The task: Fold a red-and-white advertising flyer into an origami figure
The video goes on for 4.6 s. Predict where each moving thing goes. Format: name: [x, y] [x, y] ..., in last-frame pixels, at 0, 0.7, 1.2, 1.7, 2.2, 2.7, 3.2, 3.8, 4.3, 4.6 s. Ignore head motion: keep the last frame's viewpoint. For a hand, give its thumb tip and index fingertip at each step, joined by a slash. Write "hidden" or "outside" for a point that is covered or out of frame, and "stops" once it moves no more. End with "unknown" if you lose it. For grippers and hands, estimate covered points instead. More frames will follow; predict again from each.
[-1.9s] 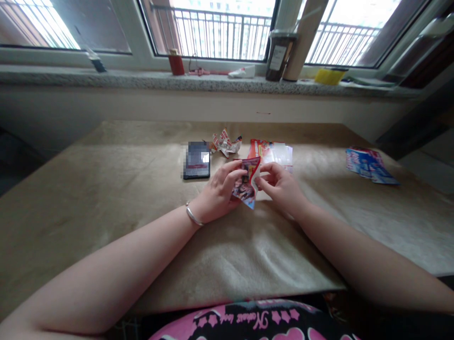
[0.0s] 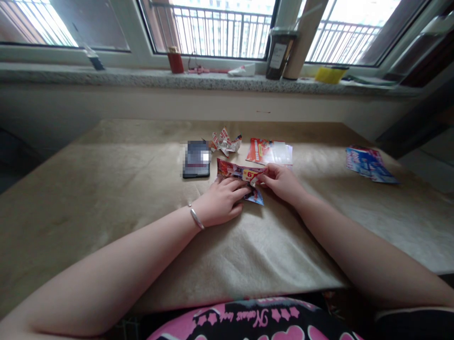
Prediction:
left hand: [243, 206]/[253, 193] [241, 199]/[244, 167] [242, 191]/[245, 167] [244, 185]/[240, 168] [244, 182]/[244, 172] [244, 182]/[243, 176] [243, 182]/[241, 181] [243, 181]/[240, 181] [241, 180]/[236, 182] [243, 183]/[241, 184]
right hand: [255, 177]/[257, 178] [255, 183]/[257, 183] [255, 183]/[251, 184] [250, 186]/[248, 179] [254, 182]/[250, 180] [256, 181]/[252, 179] [254, 183]/[251, 182] [256, 181]/[253, 181] [257, 180]/[254, 180] [254, 184]/[250, 187]

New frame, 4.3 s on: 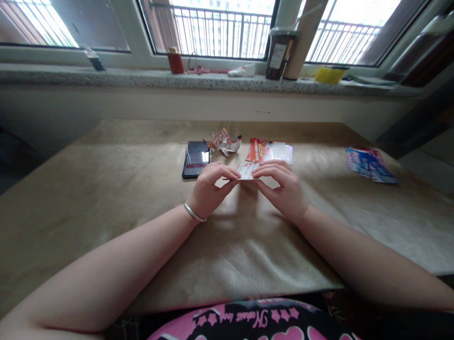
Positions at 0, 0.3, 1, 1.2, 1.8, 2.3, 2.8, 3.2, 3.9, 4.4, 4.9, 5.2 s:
red-and-white folded flyer: [245, 173] [245, 176] [244, 179] [245, 181] [245, 181] [246, 179] [246, 179] [245, 178] [240, 176] [239, 184] [241, 183] [246, 177]
left hand: [240, 180]/[236, 182] [242, 184]/[240, 184] [242, 186]/[240, 188] [244, 188]/[240, 191] [242, 187]/[240, 191] [241, 186]/[238, 189] [241, 185]/[238, 187] [238, 181]/[235, 183] [222, 173]/[228, 172] [225, 177]/[231, 173] [235, 182]/[239, 172] [242, 194]/[249, 181]
right hand: [256, 180]/[253, 181] [253, 185]/[249, 188] [251, 187]/[248, 189] [250, 189]/[247, 190] [254, 186]/[252, 189] [258, 184]/[256, 186] [258, 182]/[257, 185] [258, 183]/[257, 185] [254, 187]/[252, 183] [252, 188]/[248, 171] [253, 189]/[250, 165] [254, 185]/[253, 163]

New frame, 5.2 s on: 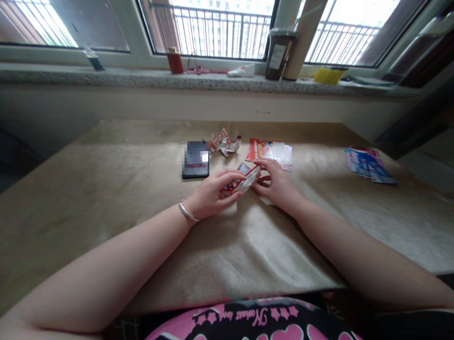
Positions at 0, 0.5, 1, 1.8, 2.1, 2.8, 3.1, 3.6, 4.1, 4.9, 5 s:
left hand: [241, 194]/[248, 181] [246, 202]/[255, 186] [232, 181]/[234, 163] [239, 191]/[242, 171] [237, 193]/[242, 173] [234, 188]/[232, 170] [233, 187]/[233, 181] [233, 187]/[235, 177] [224, 187]/[230, 170] [229, 185]/[234, 168] [231, 188]/[236, 165]
right hand: [253, 185]/[252, 164] [252, 181]/[256, 171] [253, 183]/[258, 177] [257, 185]/[253, 169] [258, 187]/[250, 170] [253, 184]/[254, 169] [254, 184]/[256, 170] [255, 179]/[259, 164] [256, 186]/[255, 174] stops

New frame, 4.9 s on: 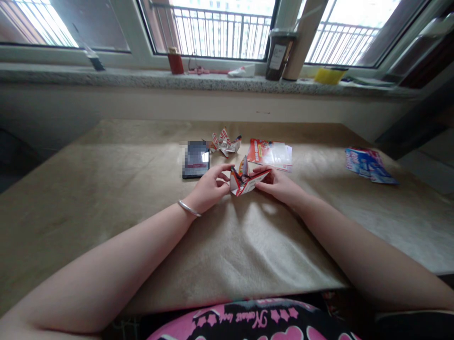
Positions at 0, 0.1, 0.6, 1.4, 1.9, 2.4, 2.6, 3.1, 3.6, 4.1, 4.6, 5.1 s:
red-and-white folded flyer: [245, 179] [246, 178] [246, 177] [244, 171] [242, 169] [241, 171] [241, 173] [241, 174] stops
left hand: [230, 185]/[235, 168] [232, 188]/[236, 165] [239, 195]/[237, 160] [233, 181]/[236, 168] [235, 175]/[233, 170] [235, 173]/[233, 170] [236, 174]/[234, 171] [240, 178]/[239, 175] [242, 180]/[239, 175] [242, 182]/[239, 175] [243, 186]/[241, 179] [243, 188]/[241, 180]
right hand: [252, 185]/[254, 173] [253, 184]/[254, 174] [256, 183]/[255, 173] [255, 176]/[256, 172] [256, 172]/[263, 170] [254, 171]/[258, 173] [253, 172]/[257, 174] [250, 174]/[254, 174] [250, 175]/[252, 175] [248, 179]/[248, 173] [243, 184]/[243, 176] [241, 187]/[240, 176]

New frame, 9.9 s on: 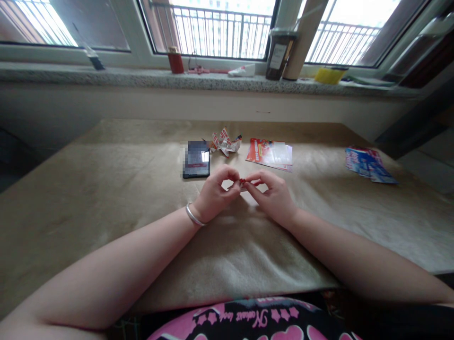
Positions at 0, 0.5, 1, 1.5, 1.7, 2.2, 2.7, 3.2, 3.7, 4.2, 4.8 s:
left hand: [240, 183]/[238, 183] [237, 186]/[240, 185] [237, 187]/[242, 189] [239, 189]/[242, 191] [239, 189]/[242, 189] [244, 185]/[242, 183] [245, 181]/[245, 179] [243, 183]/[246, 177] [238, 187]/[240, 179] [238, 191]/[241, 193] [239, 195]/[239, 196]
right hand: [245, 185]/[244, 185] [246, 186]/[244, 185] [248, 190]/[246, 191] [248, 190]/[246, 191] [248, 189]/[247, 190] [245, 184]/[243, 182] [242, 181]/[243, 181] [243, 182]/[246, 179] [245, 185]/[246, 179] [242, 190]/[242, 188] [243, 197]/[242, 198]

